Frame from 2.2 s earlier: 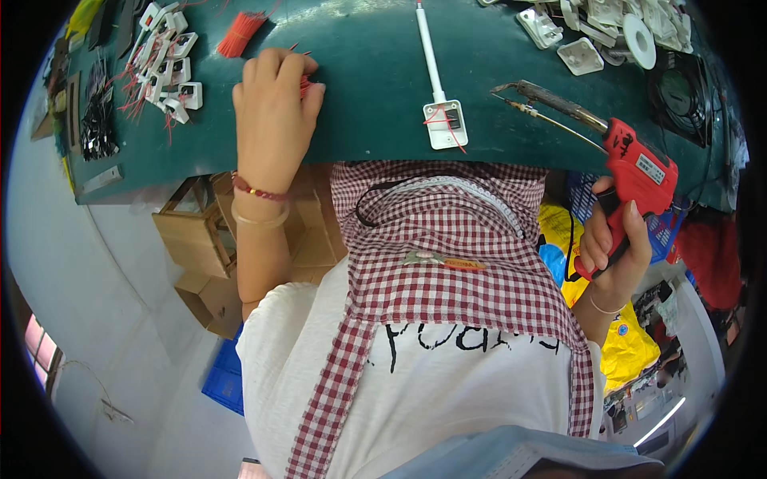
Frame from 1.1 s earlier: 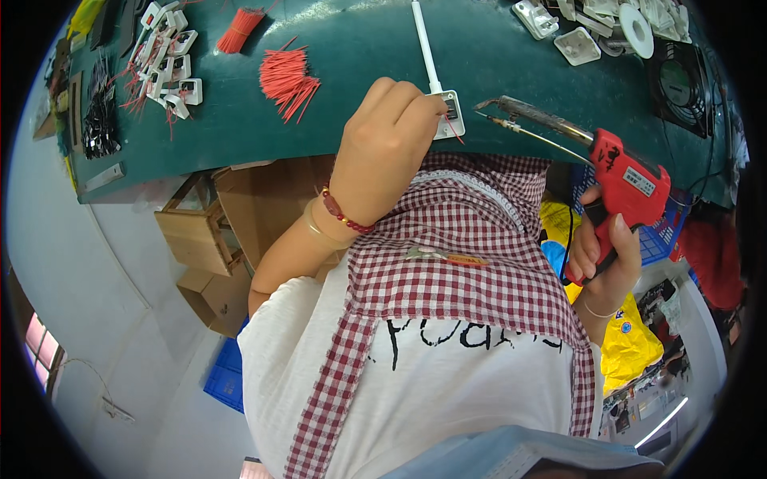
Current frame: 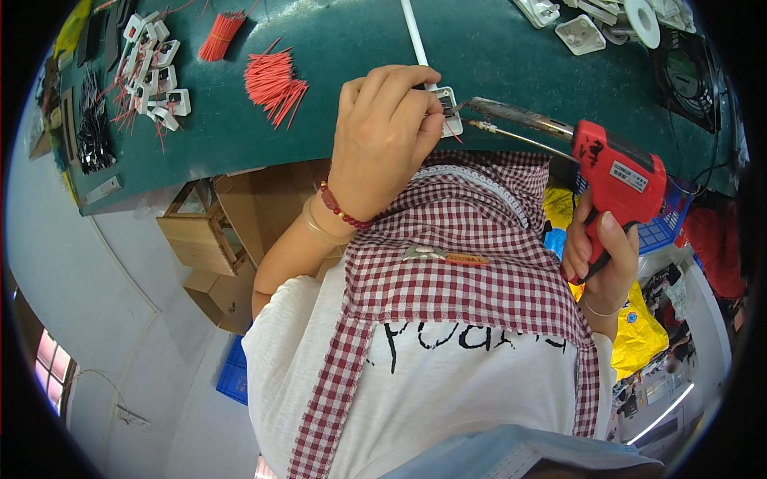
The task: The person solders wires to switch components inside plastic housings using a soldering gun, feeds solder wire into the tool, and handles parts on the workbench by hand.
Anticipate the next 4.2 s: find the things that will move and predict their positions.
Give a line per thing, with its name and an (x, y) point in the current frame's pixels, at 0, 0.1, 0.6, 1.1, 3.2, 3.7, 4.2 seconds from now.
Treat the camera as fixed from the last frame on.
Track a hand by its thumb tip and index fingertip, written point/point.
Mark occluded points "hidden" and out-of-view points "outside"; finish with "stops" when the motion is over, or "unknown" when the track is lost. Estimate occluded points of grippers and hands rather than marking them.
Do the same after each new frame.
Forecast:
red soldering gun: (615, 175) (614, 175) (616, 153) (616, 147) hidden (612, 180) (612, 179)
right hand: (609, 210)/(584, 202) (607, 209)/(583, 204) (622, 183)/(580, 177) (624, 176)/(580, 173) unknown

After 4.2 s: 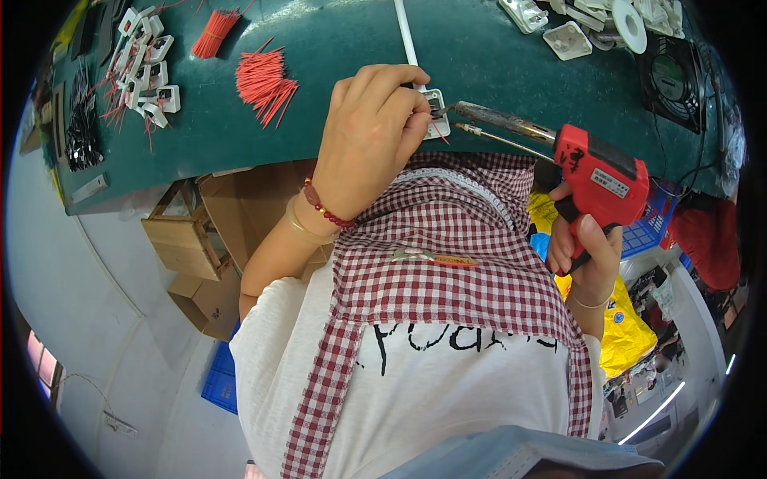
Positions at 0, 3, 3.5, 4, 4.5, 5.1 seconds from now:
red soldering gun: (598, 178) (610, 180) (608, 180) (624, 177) (647, 183) (664, 196)
white switch housing with stem: (435, 113) (435, 113) (434, 114) (425, 113) (423, 113) (441, 48)
short red wire: (434, 115) (433, 117) (431, 117) (412, 116) (402, 112) (401, 71)
left hand: (419, 114)/(418, 109) (420, 115)/(419, 110) (418, 117)/(417, 110) (412, 156)/(418, 85) (392, 68)/(418, 59) (387, 34)/(387, 24)
right hand: (590, 212)/(559, 188) (598, 216)/(569, 191) (601, 213)/(568, 188) (615, 205)/(581, 181) (637, 207)/(609, 177) (652, 215)/(628, 183)

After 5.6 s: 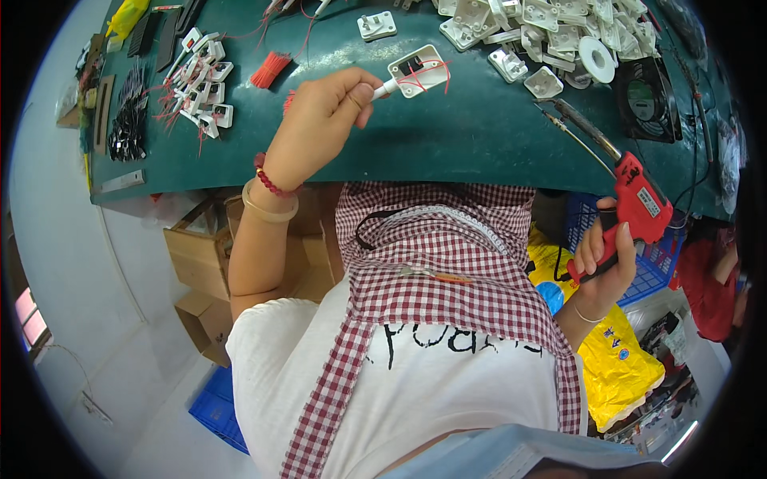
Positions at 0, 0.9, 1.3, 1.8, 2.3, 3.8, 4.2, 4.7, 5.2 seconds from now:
red soldering gun: (639, 200) (636, 185) (651, 189) (645, 175) (646, 171) (655, 174) (654, 174) (653, 173) (659, 164)
white switch housing with stem: (418, 71) (180, 43) (182, 49) (198, 35) hidden hidden hidden hidden hidden
small pile of wired white housings: (199, 84) (199, 84) (199, 84) (199, 84) (197, 63) (188, 47) (188, 47) (188, 47) (185, 33)
dark smartphone: (167, 42) (167, 42) (167, 42) (167, 42) (167, 42) (151, 51) (143, 66) (135, 70) (124, 75)
slim black case: (189, 17) (189, 17) (189, 17) (189, 17) (189, 17) (160, 4) (157, 29) (152, 41) (152, 41)
left hand: (368, 87)/(377, 96) (169, 74)/(166, 61) (182, 49)/(184, 42) (141, 81)/(148, 61) (202, 40)/(183, 26) (170, 5)/(156, 12) (167, 34)/(141, 42) (142, 46)/(121, 51) (201, 32)/(180, 26)
right hand: (629, 221)/(606, 198) (628, 207)/(604, 186) (643, 210)/(621, 188) (638, 195)/(613, 173) (638, 190)/(614, 167) (648, 193)/(625, 170) unknown

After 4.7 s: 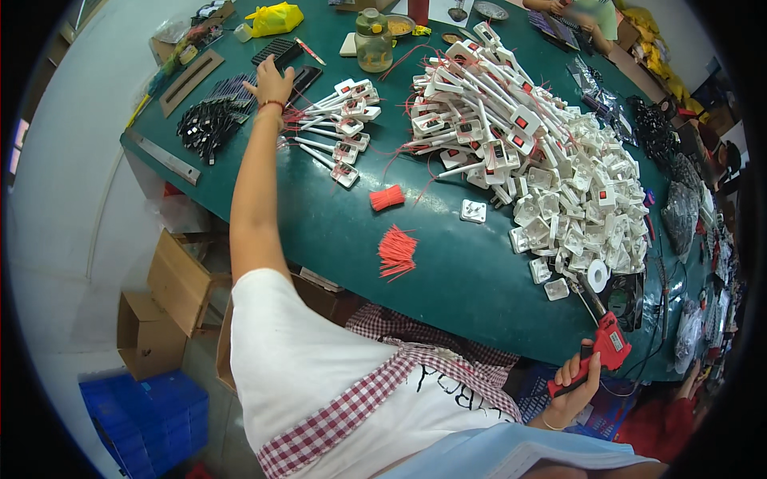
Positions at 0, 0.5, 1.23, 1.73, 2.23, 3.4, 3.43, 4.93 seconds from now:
red soldering gun: (610, 341) (615, 335) (616, 340) (618, 344) (624, 355) (629, 355) (628, 356) (604, 363)
small pile of wired white housings: (339, 126) (353, 113) (361, 111) (351, 121) stops
slim black case: (303, 81) (303, 81) (303, 81) (311, 75) hidden (343, 67) (343, 67) hidden
left hand: (297, 78)/(279, 62) (344, 114)/(332, 93) (356, 68)/(362, 71) (304, 71)/(297, 68) (361, 37)/(352, 25) (343, 40)/(319, 25) (337, 26)/(314, 13) (467, 307)/(482, 307)

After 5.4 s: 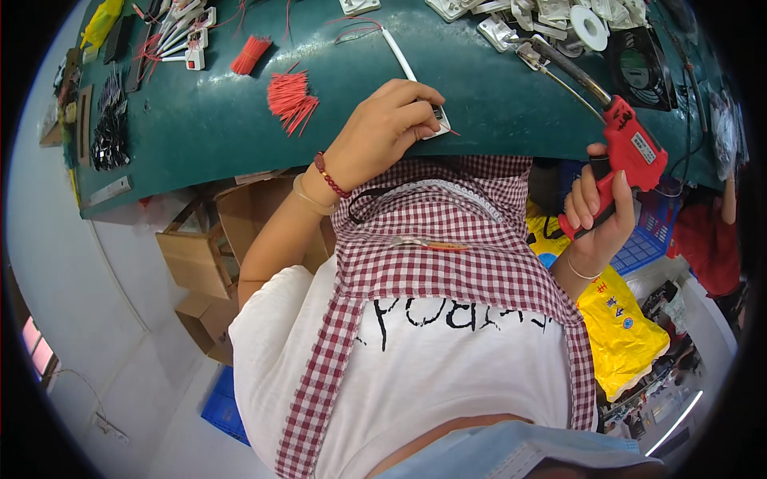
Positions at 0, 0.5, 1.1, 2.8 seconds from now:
red soldering gun: (632, 146) (615, 161) (588, 164) (583, 156)
left hand: (426, 123)/(435, 119) (425, 111)/(426, 105) (423, 112)/(424, 106) unknown
right hand: (625, 170)/(591, 142) (610, 183)/(579, 162) (583, 188)/(554, 171) (576, 181)/(550, 175)

